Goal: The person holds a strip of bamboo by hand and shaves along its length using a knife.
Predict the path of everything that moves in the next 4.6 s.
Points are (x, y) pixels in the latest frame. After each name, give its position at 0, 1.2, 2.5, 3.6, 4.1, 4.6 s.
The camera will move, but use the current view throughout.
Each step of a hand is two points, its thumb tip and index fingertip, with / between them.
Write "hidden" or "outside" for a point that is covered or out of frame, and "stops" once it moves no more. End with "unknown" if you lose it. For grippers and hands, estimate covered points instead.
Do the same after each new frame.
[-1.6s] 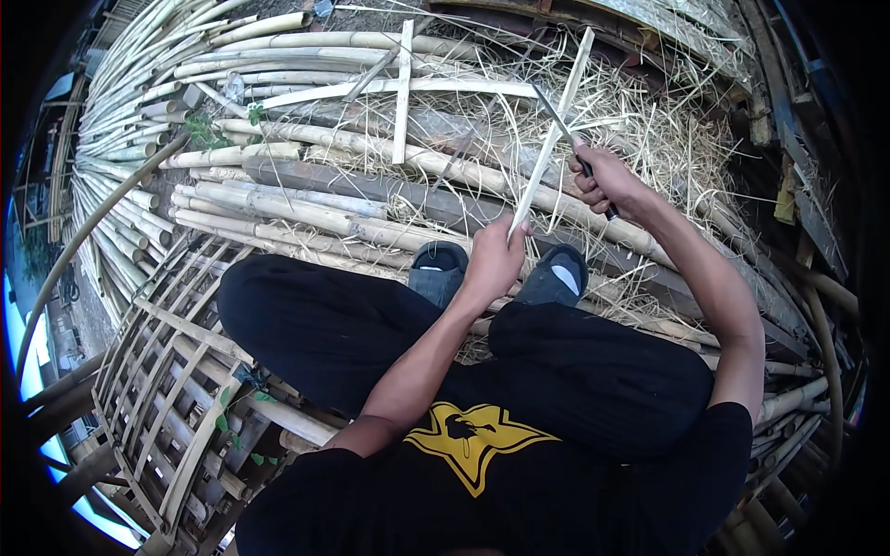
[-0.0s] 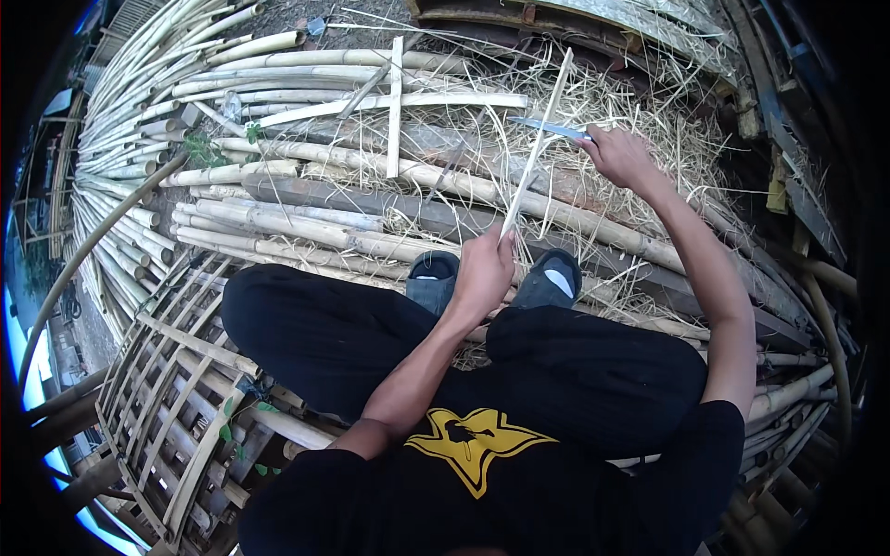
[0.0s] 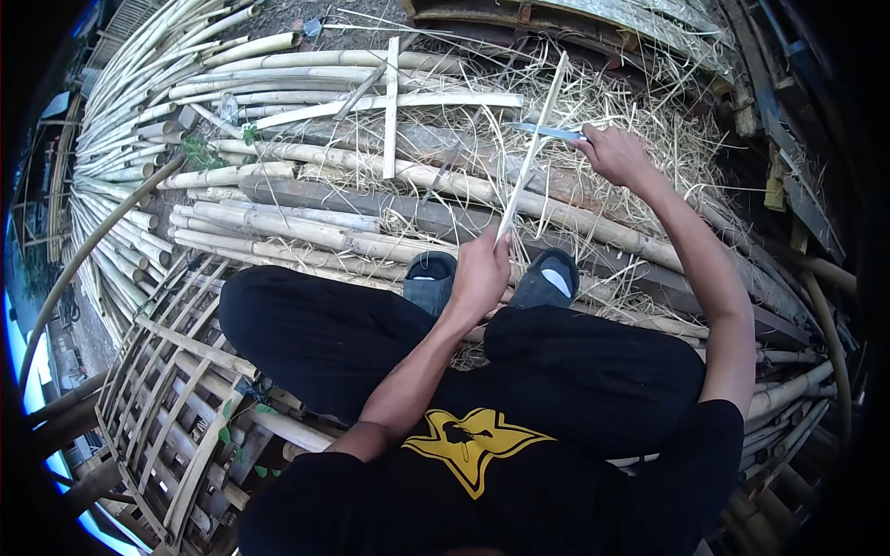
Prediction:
long flat bamboo strip: (516, 197) (533, 192) (501, 200) (506, 245) (485, 290) (461, 265)
knife with black handle: (570, 135) (566, 143) (543, 137) (546, 170) (557, 130) (551, 145)
left hand: (508, 234)/(506, 242) (523, 238)/(522, 245) (495, 261)/(492, 273) (497, 296)/(491, 310) (469, 346)/(464, 361) (424, 333)/(418, 345)
right hand: (576, 140)/(594, 140) (575, 153)/(586, 156) (566, 151)/(577, 149) (567, 166)/(572, 161) (576, 129)/(581, 125) (563, 165)/(575, 174)

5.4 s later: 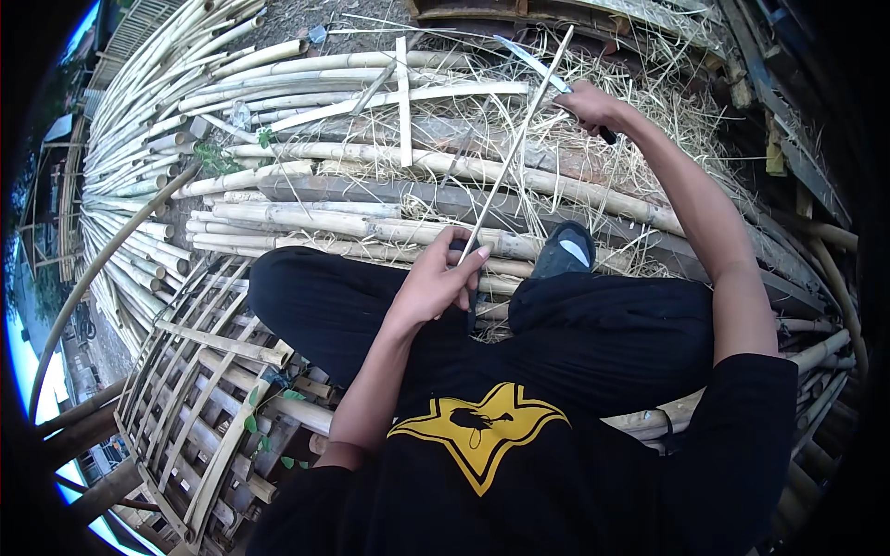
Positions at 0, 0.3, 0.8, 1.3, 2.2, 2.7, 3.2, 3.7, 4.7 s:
long flat bamboo strip: (492, 192) (520, 167) (502, 169) (527, 186) (511, 202) (496, 159) (510, 167) (513, 178) (531, 190)
knife with black handle: (559, 85) (568, 73) (539, 98) (567, 88) (644, 78) (565, 76) (528, 151) (542, 144) (587, 96)
left hand: (488, 249)/(478, 248) (529, 196)/(521, 202) (507, 174)/(513, 196) (529, 191)/(524, 209) (513, 215)/(521, 242) (502, 165)/(516, 176) (514, 175)/(523, 180) (517, 185)/(517, 186) (534, 204)/(534, 213)
right hand: (556, 102)/(568, 112) (564, 91)/(580, 100) (550, 110)/(561, 106) (582, 87)/(588, 90) (649, 89)/(662, 92) (562, 82)/(580, 98) (536, 155)/(549, 152) (546, 149)/(560, 148) (583, 91)/(604, 117)

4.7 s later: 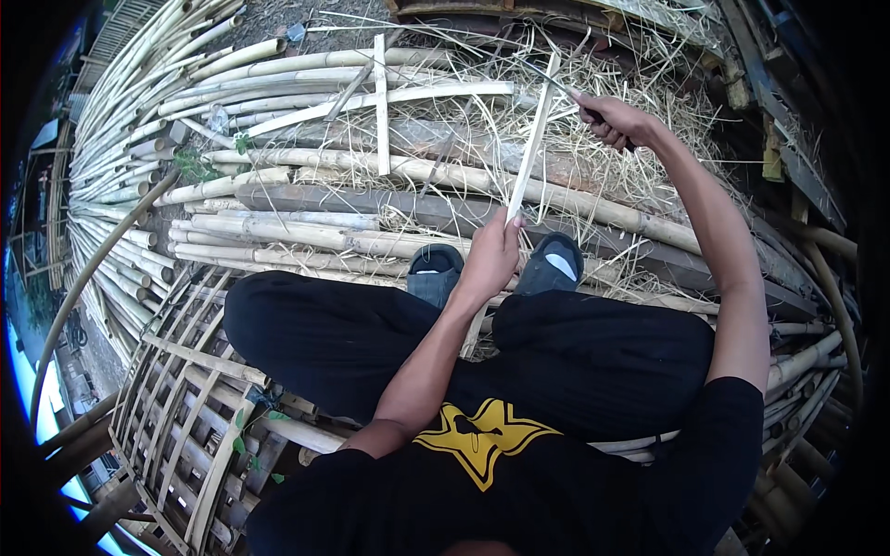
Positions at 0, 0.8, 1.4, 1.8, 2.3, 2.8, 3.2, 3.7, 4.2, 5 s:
long flat bamboo strip: (516, 203) (495, 195) (529, 216) (511, 203) (530, 197) (493, 188) (490, 187) (502, 195) stops
knife with black handle: (578, 100) (524, 153) (588, 103) (569, 112) (610, 75) (537, 100) (518, 144) (545, 124) (572, 95) (550, 104)
left hand: (518, 220)/(519, 228) (497, 205)/(499, 214) (528, 233)/(525, 241) (515, 212)/(521, 222) (524, 216)/(521, 223) (497, 198)/(500, 211) (493, 195)/(495, 209) (504, 204)/(504, 216) stops
right hand: (574, 94)/(596, 122) (529, 157)/(548, 164) (592, 107)/(611, 108) (561, 108)/(588, 136) (626, 75)/(630, 72) (546, 116)/(547, 113) (546, 148)/(556, 137) (545, 132)/(563, 149) (575, 97)/(591, 125) (550, 106)/(573, 137)

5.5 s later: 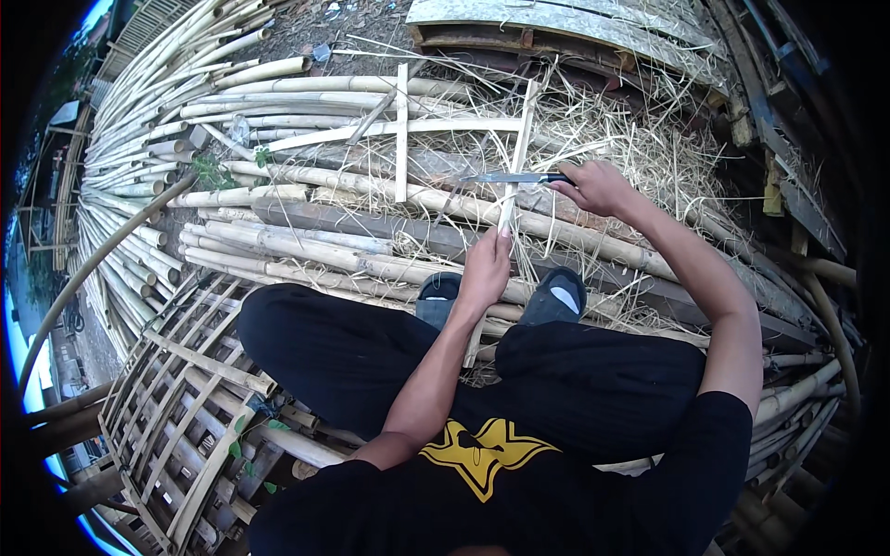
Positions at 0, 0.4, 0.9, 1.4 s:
long flat bamboo strip: (505, 222) (523, 228) (509, 224) (519, 232)
knife with black handle: (540, 178) (603, 117) (539, 166) (591, 120)
right hand: (552, 185)/(568, 181) (614, 121)/(636, 121) (551, 175)/(568, 177) (588, 118)/(618, 150)

